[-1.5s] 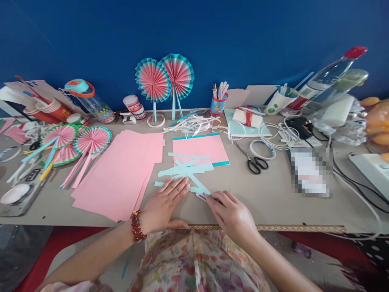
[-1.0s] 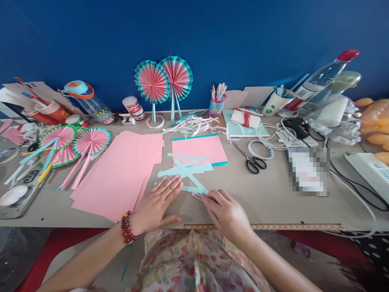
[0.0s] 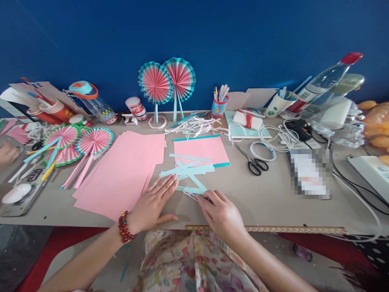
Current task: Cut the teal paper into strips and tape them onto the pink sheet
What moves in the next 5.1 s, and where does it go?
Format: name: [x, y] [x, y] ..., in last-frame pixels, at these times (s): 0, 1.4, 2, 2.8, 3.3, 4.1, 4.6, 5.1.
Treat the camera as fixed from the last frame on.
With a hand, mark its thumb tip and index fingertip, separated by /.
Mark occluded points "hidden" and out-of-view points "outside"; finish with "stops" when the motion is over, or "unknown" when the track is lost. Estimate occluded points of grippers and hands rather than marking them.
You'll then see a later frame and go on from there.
craft knife: [194, 197] [204, 191] [200, 191] [196, 190] [193, 191] stops
teal paper strip: [181, 189] [193, 183] [191, 183] [189, 183] [190, 183] [191, 180] [190, 179] [189, 185]
left hand: [179, 218]/[181, 183] [194, 217]/[190, 179] unknown
right hand: [205, 202]/[198, 198] [211, 193]/[206, 193] [208, 193]/[202, 193] [205, 193]/[200, 194] [200, 193]/[195, 192] [199, 193]/[194, 193] [199, 194]/[193, 193] [201, 193]/[199, 199]

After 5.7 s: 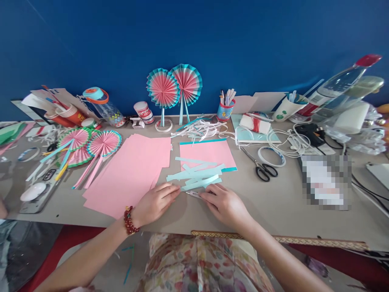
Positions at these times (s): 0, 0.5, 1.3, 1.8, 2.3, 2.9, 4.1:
craft knife: [196, 195] [196, 195] [194, 195] [194, 197] [193, 198] [194, 213] [244, 188]
teal paper strip: [201, 183] [202, 182] [201, 182] [201, 180] [199, 179] [198, 180] [202, 173]
left hand: [173, 199]/[185, 191] [180, 189]/[189, 189] [177, 188]/[190, 189] [176, 187]/[190, 190] [177, 188]/[190, 190] [175, 189]/[187, 191] [195, 180]/[195, 180]
right hand: [207, 197]/[200, 198] [207, 197]/[201, 197] [204, 197]/[201, 199] [203, 198]/[199, 200] [203, 200]/[198, 200] [207, 215]/[200, 214] [255, 198]/[247, 193]

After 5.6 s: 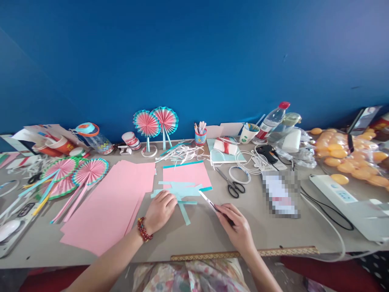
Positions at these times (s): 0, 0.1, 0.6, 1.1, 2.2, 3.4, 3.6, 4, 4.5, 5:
craft knife: [213, 206] [214, 206] [211, 203] [210, 203] [210, 217] [210, 219] [209, 222] [206, 225] [208, 221] [216, 209]
teal paper strip: hidden hidden [170, 218] [171, 206] [171, 214] [172, 211] [172, 212] [171, 211] [170, 213] [178, 209]
left hand: [174, 203]/[177, 206] [171, 202]/[175, 205] [161, 216]/[163, 221] [164, 212]/[171, 212] [175, 214]/[180, 212] [179, 217]/[182, 217] [179, 217]/[180, 219] [180, 217]/[180, 220] [178, 215]/[180, 219] [176, 225]/[181, 229]
right hand: [220, 213]/[215, 208] [220, 214]/[215, 209] [219, 211]/[211, 207] [222, 211]/[213, 205] [221, 220]/[211, 216] [222, 224]/[213, 218] [221, 226]/[211, 221] [217, 230]/[208, 224] [220, 227]/[210, 221] [226, 218]/[218, 211]

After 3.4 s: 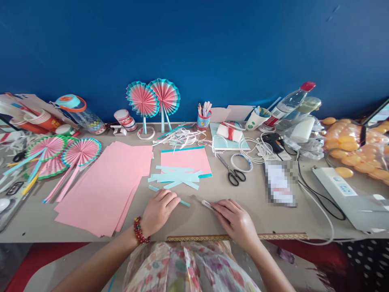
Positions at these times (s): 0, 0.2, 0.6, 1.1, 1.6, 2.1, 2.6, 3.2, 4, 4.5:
craft knife: [208, 206] [207, 208] [203, 211] [206, 207] [216, 197] [217, 194] [213, 193] [209, 200] [207, 207] [207, 207]
teal paper strip: [170, 196] [169, 197] [169, 196] [167, 198] [176, 196] [177, 196] [174, 201] stops
left hand: [176, 202]/[180, 202] [177, 202]/[178, 204] [177, 202]/[177, 205] [176, 201]/[178, 204] [174, 211]/[178, 215] [180, 204]/[180, 195] [168, 199]/[172, 204] [179, 201]/[178, 202] [178, 201]/[184, 198] [191, 232]/[195, 199]
right hand: [220, 211]/[211, 205] [219, 213]/[209, 207] [215, 216]/[206, 210] [218, 214]/[208, 208] [225, 206]/[217, 198] [225, 202]/[218, 195] [222, 201]/[215, 195] [220, 204]/[211, 199] [219, 211]/[210, 207] [219, 210]/[210, 206]

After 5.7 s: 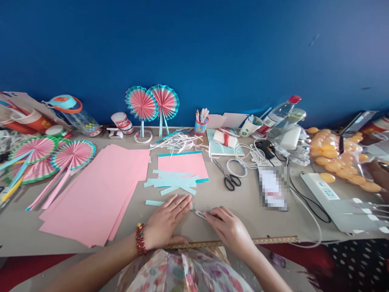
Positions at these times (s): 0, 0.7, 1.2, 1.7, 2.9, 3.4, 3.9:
craft knife: [202, 214] [198, 214] [196, 216] [194, 216] [192, 210] [190, 209] [184, 208]
left hand: [189, 243]/[192, 203] [179, 242]/[184, 204] unknown
right hand: [212, 218]/[203, 214] [209, 218]/[200, 215] [206, 220]/[198, 216] [204, 219]/[195, 215] [201, 215]/[194, 212] [199, 214]/[192, 211] [193, 214]/[186, 212]

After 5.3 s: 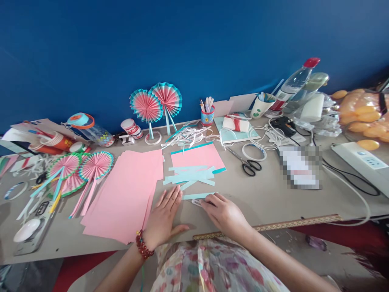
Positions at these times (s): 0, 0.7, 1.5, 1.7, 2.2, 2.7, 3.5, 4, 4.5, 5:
craft knife: [199, 203] [197, 203] [193, 204] [193, 204] [193, 204] [193, 205] [190, 206] [191, 206] [191, 207] [201, 208]
right hand: [209, 207]/[202, 206] [206, 208]/[200, 207] [202, 207]/[197, 206] [202, 208]/[197, 206] [202, 207]/[197, 205] [204, 205]/[196, 204] [200, 206]/[193, 207] [200, 207]/[194, 208] [200, 208]/[194, 208] [215, 210]/[204, 206]

